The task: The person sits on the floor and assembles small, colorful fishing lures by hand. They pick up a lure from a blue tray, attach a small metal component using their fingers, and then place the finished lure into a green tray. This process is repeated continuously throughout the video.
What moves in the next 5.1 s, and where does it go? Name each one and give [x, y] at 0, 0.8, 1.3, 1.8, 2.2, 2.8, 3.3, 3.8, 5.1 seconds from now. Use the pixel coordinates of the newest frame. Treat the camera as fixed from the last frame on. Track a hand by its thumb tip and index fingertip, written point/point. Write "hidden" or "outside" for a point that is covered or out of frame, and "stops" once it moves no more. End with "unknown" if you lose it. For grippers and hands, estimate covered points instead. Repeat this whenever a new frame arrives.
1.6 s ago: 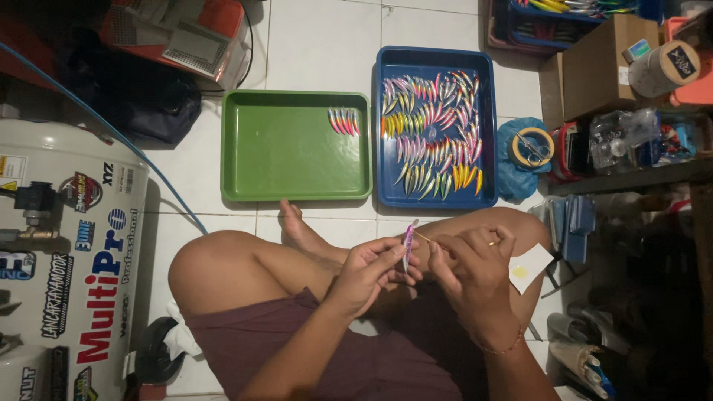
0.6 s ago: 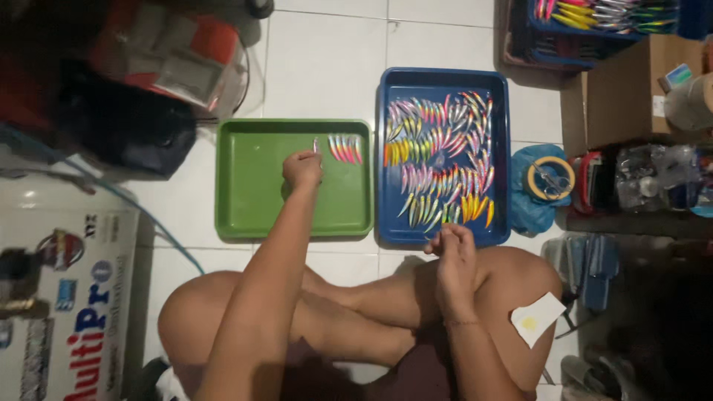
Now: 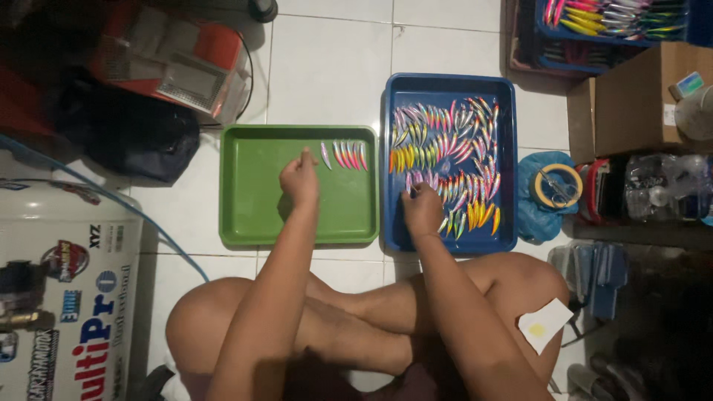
pink and silver striped fishing lure: [409, 184] [410, 320] [419, 315] [427, 320] [433, 330] [436, 349] [437, 351] [438, 350] [428, 323]
thin wooden toothpick: hidden hidden [556, 363] [555, 356] [555, 368] [462, 353] [463, 352] [465, 349] [561, 355]
left hand: [307, 154]/[316, 162] [409, 312]/[424, 308] [420, 318]/[414, 299] [425, 323]/[422, 306] [431, 331]/[427, 315] [435, 349]/[427, 335] [435, 350]/[428, 338] [436, 349]/[428, 336] [420, 317]/[424, 307]
right hand: [404, 192]/[413, 189] [419, 320]/[415, 320] [565, 371]/[569, 358] [561, 371]/[568, 366] [565, 383]/[565, 376] [474, 360]/[476, 365] [472, 358]/[472, 361] [474, 353]/[477, 357] [576, 374]/[575, 369]

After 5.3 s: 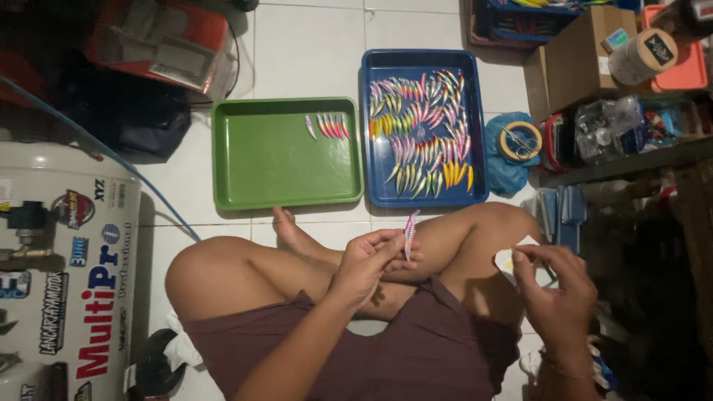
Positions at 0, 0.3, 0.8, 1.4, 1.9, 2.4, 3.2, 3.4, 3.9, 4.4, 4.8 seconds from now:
thin wooden toothpick: [511, 248] [460, 229] [423, 227] [424, 227] [424, 227] [424, 230] [437, 230] [428, 237] [422, 227] [422, 228] [449, 209]
right hand: [517, 256]/[516, 252] [469, 232]/[466, 230] [436, 236]/[436, 237] [430, 237]/[430, 238] [433, 237]/[433, 237] [435, 237]/[434, 240] [443, 236]/[440, 231] [435, 243]/[435, 239] [431, 236]/[430, 234] [431, 238]/[430, 237] [456, 215]/[452, 210]

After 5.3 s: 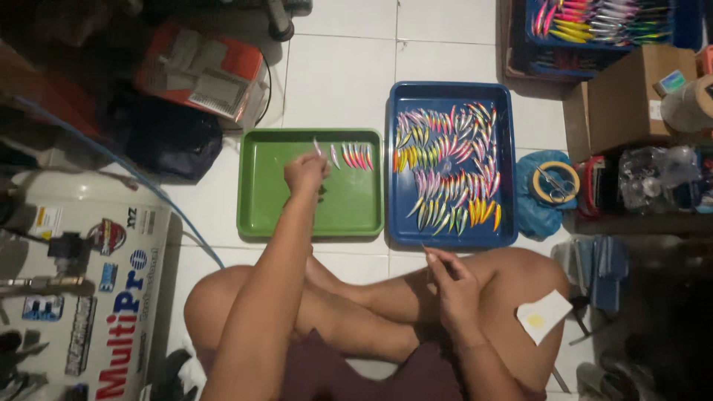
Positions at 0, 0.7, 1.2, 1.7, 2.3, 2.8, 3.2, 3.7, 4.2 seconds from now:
pink and silver striped fishing lure: [319, 151] [332, 154] stops
pink and silver striped fishing lure: [420, 183] [420, 183] hidden hidden [411, 193] [403, 187] [403, 251] [431, 295] [427, 293]
thin wooden toothpick: [426, 248] [420, 247] [439, 243] hidden hidden hidden hidden [556, 347] [551, 338]
left hand: [326, 158]/[322, 156] [329, 160]/[330, 158] [430, 179]/[414, 186] [411, 178]/[399, 183] [357, 211]/[353, 211] [370, 209]/[367, 200] [406, 257]/[412, 246] [433, 308]/[432, 303] [428, 306]/[426, 301]
right hand: [432, 256]/[429, 250] [427, 255]/[423, 253] [446, 251]/[442, 248] [460, 210]/[455, 205] [409, 190]/[411, 191] [412, 186]/[411, 184] [454, 291]/[449, 283] [559, 359]/[564, 353] [558, 351]/[562, 346]

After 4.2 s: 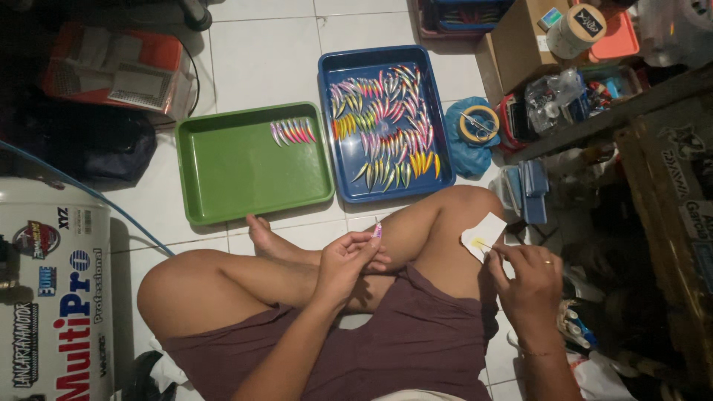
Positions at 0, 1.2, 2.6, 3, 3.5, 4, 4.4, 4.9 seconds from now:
pink and silver striped fishing lure: [377, 233] [369, 235] [372, 231] [365, 227] [372, 235] [359, 235] stops
thin wooden toothpick: [487, 246] [389, 231] [485, 234] [486, 246] [466, 226] [374, 220] stops
left hand: [378, 241]/[377, 239] [376, 247]/[372, 241] [377, 243]/[375, 236] [365, 231]/[367, 233] [368, 238]/[377, 235] [358, 235]/[369, 232] stops
right hand: [494, 255]/[496, 250] [396, 237]/[394, 234] [494, 245]/[494, 240] [493, 254]/[497, 250] [473, 230]/[472, 227] [385, 227]/[383, 222] stops

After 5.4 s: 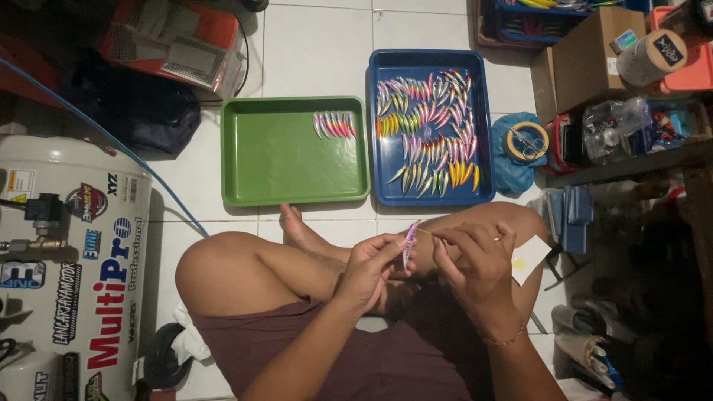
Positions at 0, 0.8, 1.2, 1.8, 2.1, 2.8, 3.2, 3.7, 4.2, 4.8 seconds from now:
pink and silver striped fishing lure: [409, 243] [360, 176] [301, 125] [308, 121] [309, 120] [312, 126] stops
pink and silver striped fishing lure: [405, 148] [405, 148] [405, 148] [401, 146] [403, 147] [403, 216] [412, 231] [406, 230] [419, 245] [420, 248]
thin wooden toothpick: [426, 231] hidden hidden hidden hidden hidden [534, 269] [531, 269] [504, 251] [442, 240]
left hand: [404, 243]/[410, 245] [365, 179]/[364, 175] [302, 134]/[301, 132] [310, 129]/[308, 127] [305, 123]/[302, 124] [404, 224]/[412, 216] [408, 240]/[421, 231] [402, 238]/[413, 233] [413, 249]/[427, 247] [414, 253]/[428, 252]
right hand: [435, 239]/[435, 231] [482, 163]/[487, 158] [406, 149]/[411, 146] [403, 153]/[407, 154] [405, 152]/[408, 154] [442, 239]/[442, 213] [542, 282]/[543, 276] [539, 282]/[541, 277] [511, 256]/[512, 250] [451, 249]/[452, 246]

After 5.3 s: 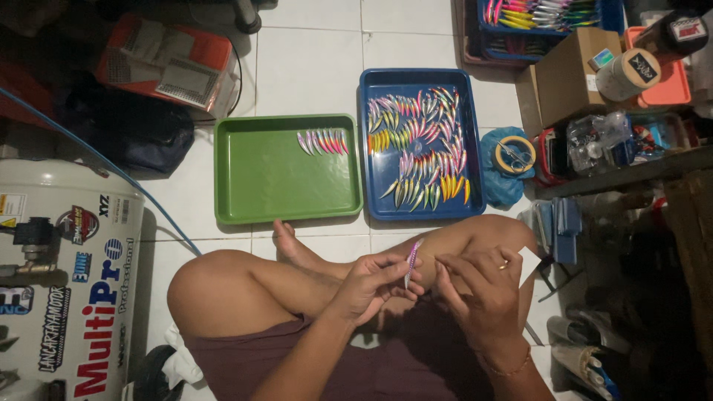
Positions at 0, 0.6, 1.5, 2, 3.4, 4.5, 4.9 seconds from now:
pink and silver striped fishing lure: [411, 263] [412, 261] [401, 248] [401, 250] [399, 251] [372, 216] [291, 132]
thin wooden toothpick: [430, 257] [435, 254] [519, 280] [482, 258] [414, 246] hidden hidden
left hand: [405, 268]/[419, 265] [406, 267]/[419, 264] [405, 261]/[392, 252] [405, 263]/[390, 255] [405, 262]/[388, 256] [373, 218]/[375, 216] [292, 135]/[287, 137]
right hand: [439, 264]/[439, 263] [445, 264]/[445, 258] [526, 290]/[531, 287] [493, 265]/[494, 262] [426, 254]/[427, 253] [471, 198]/[474, 188] [417, 157]/[422, 159]

